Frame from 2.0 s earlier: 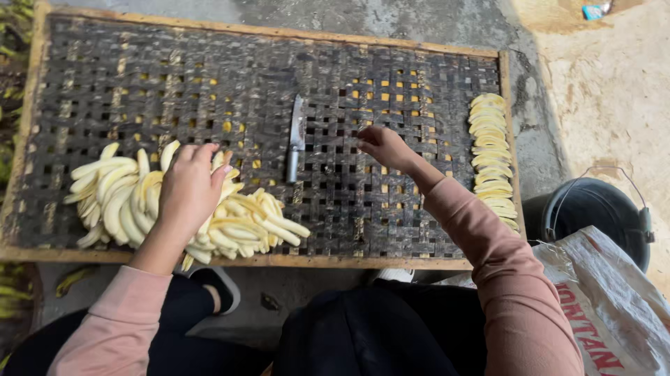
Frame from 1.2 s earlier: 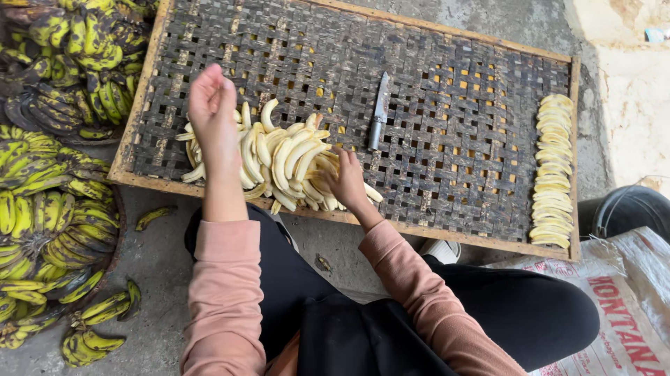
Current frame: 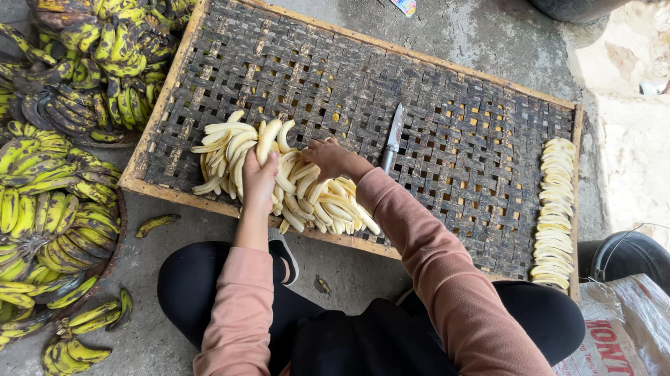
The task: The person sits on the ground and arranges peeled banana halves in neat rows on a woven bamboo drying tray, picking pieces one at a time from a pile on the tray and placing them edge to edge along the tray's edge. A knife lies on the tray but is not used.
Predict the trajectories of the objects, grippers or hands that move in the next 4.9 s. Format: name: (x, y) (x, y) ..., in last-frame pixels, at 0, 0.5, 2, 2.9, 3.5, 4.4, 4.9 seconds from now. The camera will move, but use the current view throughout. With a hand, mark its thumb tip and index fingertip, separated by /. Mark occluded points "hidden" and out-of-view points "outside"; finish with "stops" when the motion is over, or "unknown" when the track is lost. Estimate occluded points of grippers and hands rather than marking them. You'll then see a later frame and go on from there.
bunch of peeled banana slices: (266, 142) (262, 135) (490, 135) (504, 111) (508, 121) (505, 116) (524, 109)
peeled banana slice: hidden hidden hidden (521, 135) (537, 139) hidden hidden
peeled banana slice: hidden hidden hidden hidden hidden (534, 113) (531, 136)
left hand: (274, 150)/(270, 143) (266, 145)/(268, 133) (503, 143)/(491, 132) (515, 132)/(505, 108) (515, 128)/(511, 120) (520, 117)/(512, 116) (529, 118)/(525, 112)
right hand: (318, 187)/(300, 155) (323, 181)/(297, 173) (537, 145)/(535, 144) (512, 139)/(518, 135) (550, 141)/(546, 133) (537, 120)/(537, 110) (541, 132)/(540, 128)

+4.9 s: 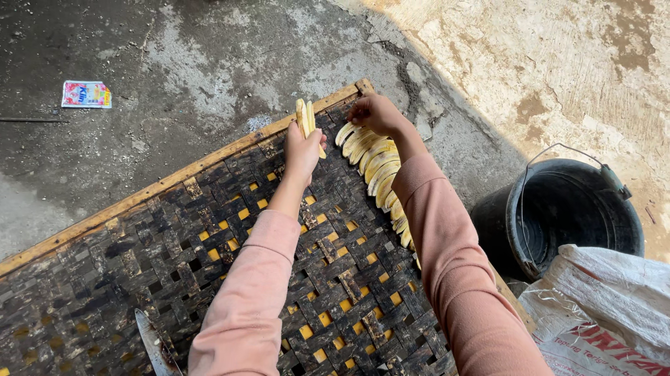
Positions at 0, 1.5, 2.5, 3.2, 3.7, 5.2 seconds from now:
bunch of peeled banana slices: (307, 121) (317, 108) (342, 105) stops
left hand: (320, 128)/(313, 122) (310, 111)/(305, 98) (321, 119)/(325, 109) (276, 165)/(269, 138) outside outside
right hand: (351, 120)/(346, 117) (349, 103)/(342, 98) (363, 93)/(355, 91) (428, 105)/(423, 96) (214, 337)/(193, 313) outside

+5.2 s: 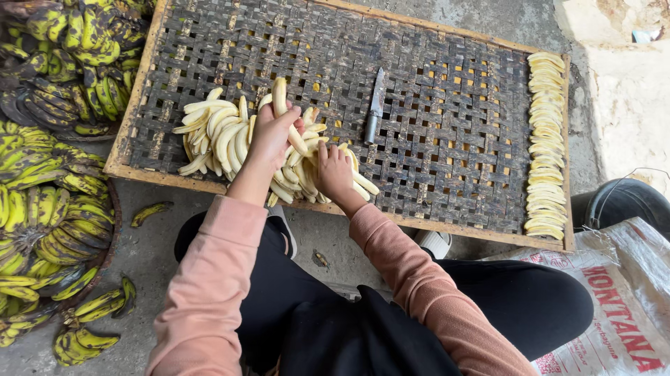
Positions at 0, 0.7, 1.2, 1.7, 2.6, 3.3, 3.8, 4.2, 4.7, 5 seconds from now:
bunch of peeled banana slices: (283, 113) (360, 164) (438, 183) (451, 200) (445, 190) (466, 188) (453, 186) (466, 183) (466, 174) (465, 167)
peeled banana slice: hidden hidden (479, 174) (486, 229) (496, 228) stops
peeled banana slice: hidden hidden hidden hidden (535, 199) (569, 191) (535, 217) (615, 217) stops
left hand: (298, 109)/(291, 107) (357, 138)/(355, 138) (457, 182)/(455, 174) (468, 209)/(465, 201) (463, 196)/(459, 187) (477, 205)/(470, 185) (470, 193)/(463, 180) (467, 173)/(475, 174) (464, 165)/(467, 160) (480, 170)/(472, 158)
right hand: (307, 163)/(322, 136) (367, 148)/(367, 141) (482, 184)/(482, 169) (489, 224)/(483, 219) (480, 203)/(477, 197) (483, 197)/(478, 191) (484, 217)/(480, 208) (476, 199)/(476, 186) (483, 196)/(487, 193) (651, 258)/outside

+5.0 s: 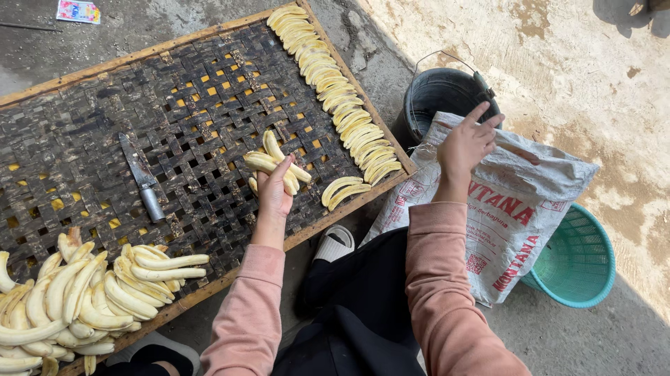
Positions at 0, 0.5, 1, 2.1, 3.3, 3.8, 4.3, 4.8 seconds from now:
bunch of peeled banana slices: (275, 164) (305, 162) (295, 169) (286, 177) (284, 173) (292, 163) (290, 154) (310, 135)
peeled banana slice: hidden (329, 161) (321, 178) hidden hidden hidden hidden hidden
peeled banana slice: hidden hidden hidden hidden (306, 152) (303, 150) (318, 172) (329, 156)
left hand: (287, 159)/(278, 150) (328, 171)/(316, 163) (315, 177)/(300, 173) (297, 166)/(293, 165) (289, 160)/(282, 162) (303, 156)/(299, 154) (294, 155)/(287, 147) (321, 142)/(315, 135)
right hand: (461, 136)/(492, 103) (326, 165)/(325, 158) (322, 173)/(320, 166) (309, 187)/(300, 155) (315, 157)/(308, 149) (310, 161)/(302, 150) (324, 162)/(321, 157) (343, 170)/(346, 148)

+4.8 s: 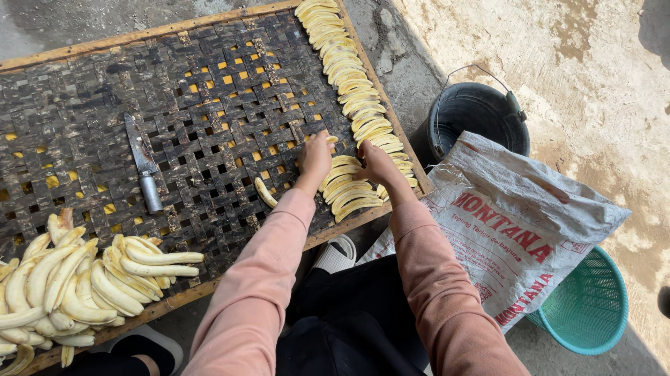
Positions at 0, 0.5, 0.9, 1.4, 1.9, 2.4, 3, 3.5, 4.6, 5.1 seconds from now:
bunch of peeled banana slices: (327, 141) (331, 167) (331, 164) (329, 149) stops
curved peeled banana piece: (264, 193) (264, 193) (264, 193) (264, 193) (264, 193) (262, 186) (252, 175) (325, 140) (330, 143) (330, 143)
long peeled banana slice: (165, 258) (165, 258) (165, 258) (165, 258) (165, 258) (165, 258) (165, 258) (165, 258) (151, 234) (162, 235)
long peeled banana slice: (161, 270) (161, 270) (161, 270) (161, 270) (161, 270) (161, 270) (161, 270) (161, 270) (161, 270) (153, 243)
left hand: (336, 146)/(331, 138) (330, 180)/(316, 172) (321, 168)/(307, 164) (320, 136)/(305, 122) (324, 166)/(319, 150) (276, 196)/(252, 184) (264, 180)/(251, 170) (321, 159)/(311, 148) (76, 298)/(54, 299) (167, 234)/(150, 238)
right hand: (355, 178)/(361, 155) (345, 165)/(348, 152) (342, 156)/(347, 150) (341, 140)/(338, 135) (353, 136)/(347, 132) (598, 231)/(630, 228) (326, 156)/(328, 148) (337, 128)/(332, 125) (182, 256)/(158, 229) (168, 244)/(165, 236)

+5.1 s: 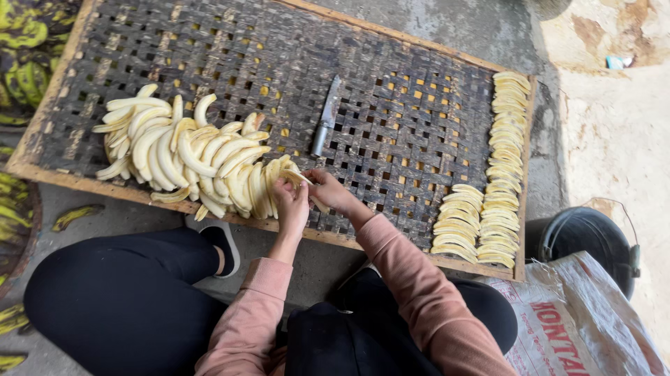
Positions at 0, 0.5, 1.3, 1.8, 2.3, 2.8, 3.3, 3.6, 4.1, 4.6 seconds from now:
long peeled banana slice: (300, 178) (453, 151) (464, 184) (464, 184) (464, 184) (464, 184) (464, 184) (464, 184) (464, 184) hidden
long peeled banana slice: (292, 180) (402, 161) (463, 174) (458, 180) (468, 179) (463, 175) (463, 175) (463, 175) (463, 175) hidden
bunch of peeled banana slices: (273, 183) (273, 183) (273, 183) (273, 183) (273, 183) (273, 183) (273, 183) (282, 173) (301, 189) (405, 160)
left hand: (302, 179)/(285, 173) (392, 140)/(406, 141) (439, 188)/(435, 171) (405, 183)/(403, 171) (445, 183)/(445, 167) (435, 170)/(432, 156) (271, 189)/(257, 181) (281, 182)/(271, 173) (293, 178)/(295, 181) (401, 155)/(399, 154)
right hand: (300, 187)/(298, 179) (456, 162)/(455, 152) (470, 173)/(467, 167) (463, 177)/(461, 171) (473, 186)/(478, 174) (458, 170)/(464, 162) (295, 188)/(304, 181) (279, 184)/(297, 178) (299, 185)/(301, 181) (420, 144)/(416, 138)

